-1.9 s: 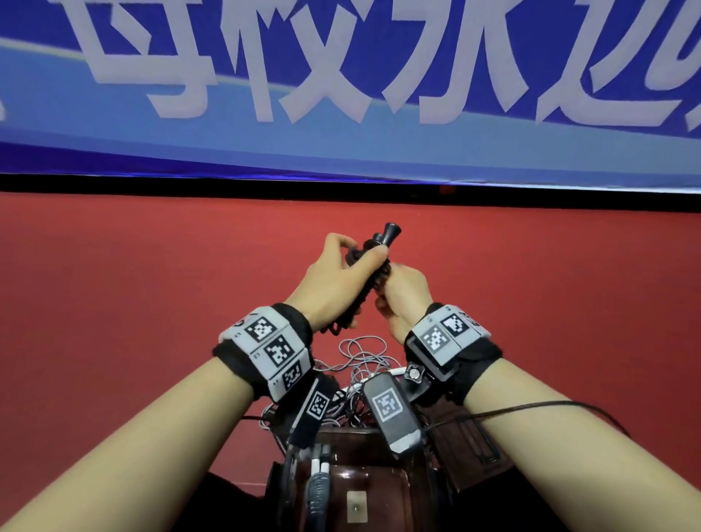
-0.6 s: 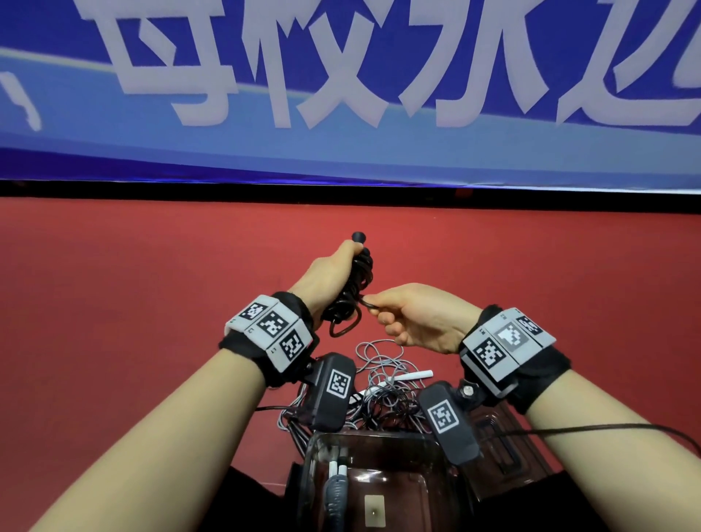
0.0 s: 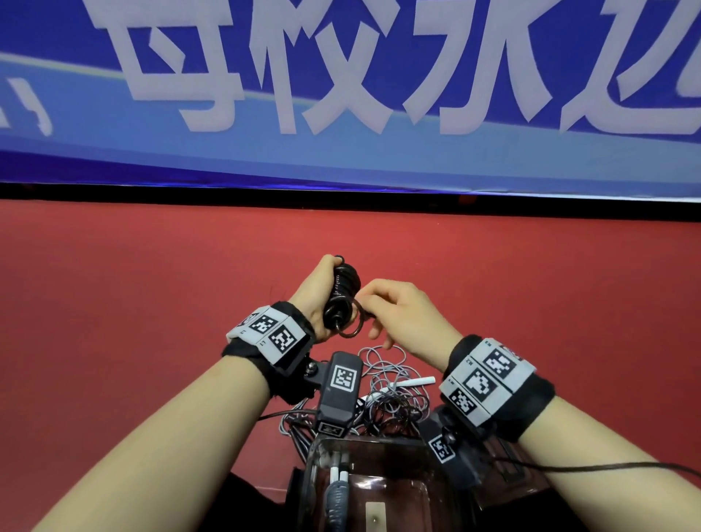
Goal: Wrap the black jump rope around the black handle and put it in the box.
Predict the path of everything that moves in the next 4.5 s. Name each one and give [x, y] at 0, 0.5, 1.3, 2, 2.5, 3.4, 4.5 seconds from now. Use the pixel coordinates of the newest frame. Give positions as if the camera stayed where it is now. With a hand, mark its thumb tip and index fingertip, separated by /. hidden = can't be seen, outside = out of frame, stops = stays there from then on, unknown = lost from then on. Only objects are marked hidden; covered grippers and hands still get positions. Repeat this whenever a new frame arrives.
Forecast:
black jump rope: [342, 296] [339, 286] [344, 298] [346, 288] [340, 290] [329, 270] [340, 306]
left hand: [347, 260]/[351, 286] [326, 250]/[336, 270] [333, 262]/[347, 281] [340, 243]/[347, 273] [331, 253]/[343, 276] [328, 233]/[336, 252] [348, 272]/[352, 294]
right hand: [361, 300]/[354, 308] [341, 308]/[356, 304] [357, 301]/[356, 291] [365, 312]/[370, 313] [354, 303]/[360, 313] [364, 266]/[360, 276] [361, 288]/[363, 303]

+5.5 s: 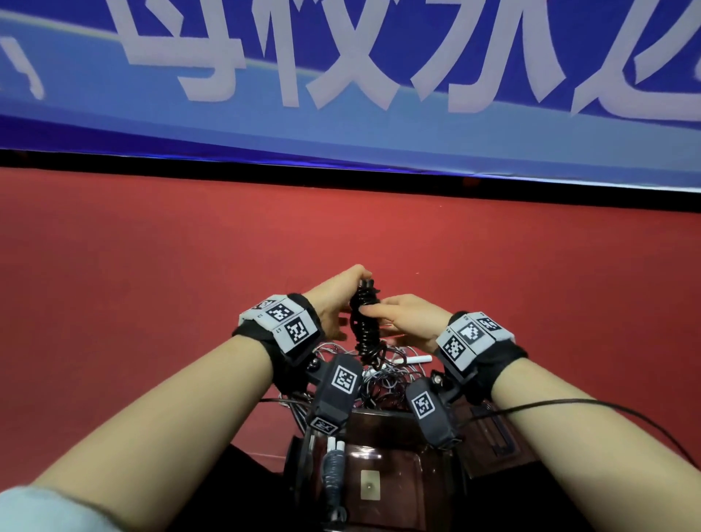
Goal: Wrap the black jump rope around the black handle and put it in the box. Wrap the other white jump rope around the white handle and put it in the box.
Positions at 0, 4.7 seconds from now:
black jump rope: [367, 320] [365, 478]
white-handled jump rope with gray cord: [407, 361] [379, 361]
left hand: [373, 278]/[375, 299] [328, 293]/[319, 296]
right hand: [357, 311]/[361, 322] [386, 359]/[387, 369]

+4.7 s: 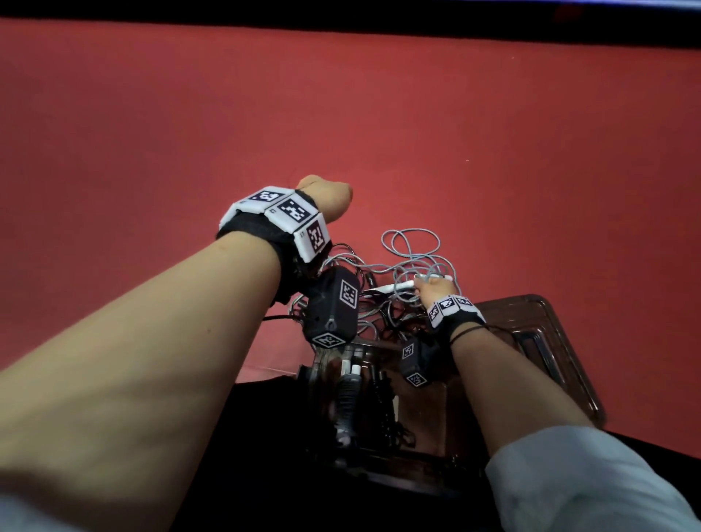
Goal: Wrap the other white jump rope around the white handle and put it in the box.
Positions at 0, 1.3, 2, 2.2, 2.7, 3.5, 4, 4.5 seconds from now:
white-handled jump rope with gray cord: [407, 285] [406, 160] [377, 198] [399, 213] [369, 123] [385, 192] [395, 170] [413, 185]
left hand: [340, 194]/[329, 198] [419, 195]/[407, 180] [454, 106]/[442, 133] [448, 120]/[465, 122] [390, 99]/[412, 105] [416, 66]/[428, 81] [347, 60]/[345, 49] [337, 116]/[375, 133]
right hand: [417, 278]/[417, 291] [492, 144]/[477, 153] [440, 236]/[409, 183] [411, 225]/[413, 171] [500, 126]/[492, 129] [454, 164]/[485, 90] [402, 152]/[392, 178] [426, 234]/[445, 225]

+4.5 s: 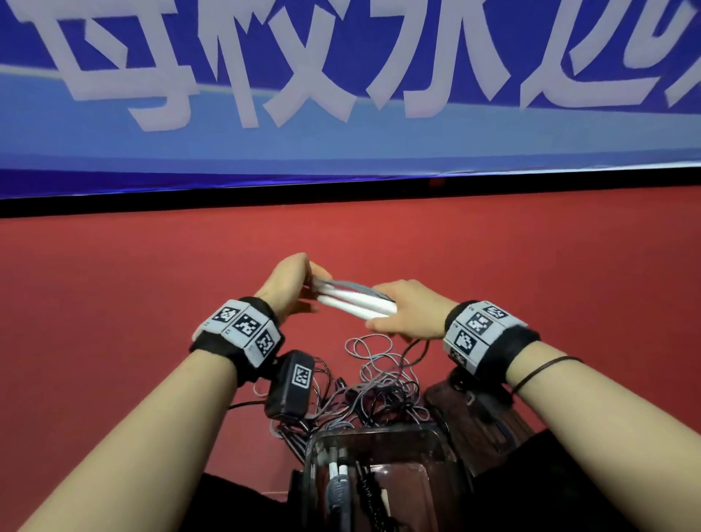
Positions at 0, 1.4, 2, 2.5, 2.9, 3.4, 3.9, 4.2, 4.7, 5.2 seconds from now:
white-handled jump rope with gray cord: [353, 299] [347, 254] [353, 291] [389, 303] [409, 272] [374, 257] [327, 256] [324, 280] [358, 326] [362, 300]
left hand: [309, 272]/[329, 278] [335, 235]/[344, 269] [348, 268]/[333, 285] [376, 269]/[368, 310] [412, 250]/[392, 282] [358, 231]/[365, 269] [306, 232]/[315, 272] [311, 251]/[297, 279] [366, 293]/[332, 337] [352, 274]/[354, 288]
right hand: [365, 323]/[373, 317] [372, 286]/[394, 320] [357, 289]/[360, 302] [383, 267]/[387, 277] [412, 270]/[411, 277] [374, 271]/[375, 302] [363, 296]/[359, 302] [351, 290]/[362, 304] [358, 274]/[364, 287] [385, 310]/[385, 317]

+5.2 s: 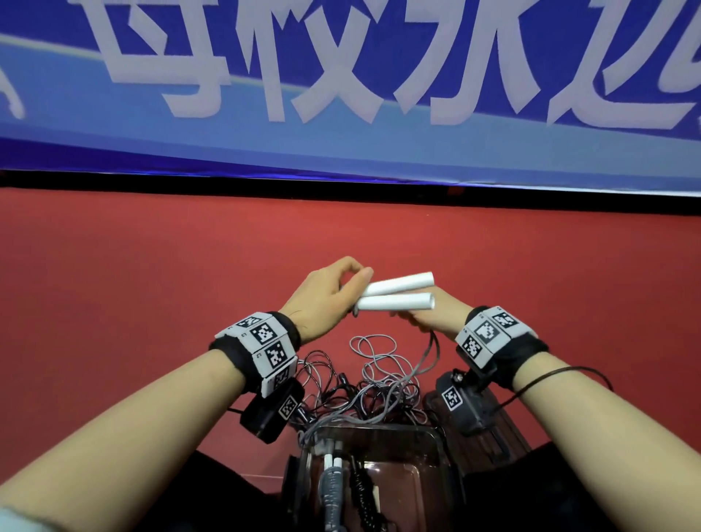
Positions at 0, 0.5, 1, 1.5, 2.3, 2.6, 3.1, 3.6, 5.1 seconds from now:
white-handled jump rope with gray cord: [375, 296] [346, 259] [330, 266] [378, 309] [382, 289] [356, 263] [323, 257] [320, 271] [377, 278]
left hand: [368, 270]/[368, 283] [325, 239]/[339, 271] [309, 246]/[316, 275] [375, 266]/[350, 316] [375, 262]/[378, 281] [340, 242]/[344, 278] [305, 243]/[314, 276] [305, 251]/[301, 276] [367, 260]/[364, 292]
right hand: [396, 308]/[395, 314] [374, 292]/[363, 314] [358, 287]/[358, 305] [382, 261]/[384, 278] [391, 290]/[396, 305] [375, 291]/[371, 314] [366, 283]/[362, 306] [356, 287]/[357, 306] [387, 279]/[389, 306]

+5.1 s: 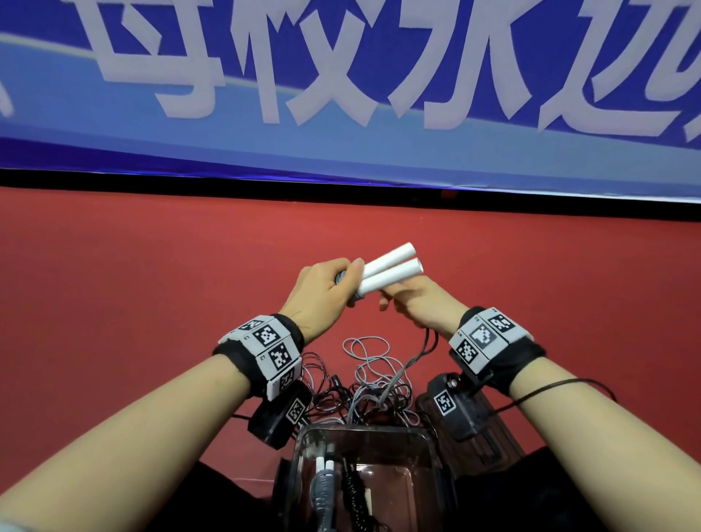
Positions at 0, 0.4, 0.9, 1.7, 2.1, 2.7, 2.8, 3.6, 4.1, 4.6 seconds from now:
white-handled jump rope with gray cord: [369, 279] [354, 270] [335, 262] [359, 300] [376, 305] [371, 285] [366, 272] [334, 270] [364, 295] [368, 324]
left hand: [359, 260]/[357, 293] [343, 259]/[342, 276] [315, 246]/[317, 274] [368, 272]/[343, 305] [395, 310]/[364, 316] [366, 272]/[378, 269] [355, 263]/[368, 266] [326, 257]/[329, 282] [357, 275]/[338, 299] [387, 339]/[358, 316]
right hand: [380, 280]/[381, 307] [365, 281]/[362, 316] [359, 302]/[347, 304] [368, 274]/[374, 283] [381, 276]/[393, 284] [387, 284]/[376, 303] [383, 277]/[375, 306] [360, 286]/[367, 295] [373, 268]/[376, 282] [373, 293]/[398, 303]

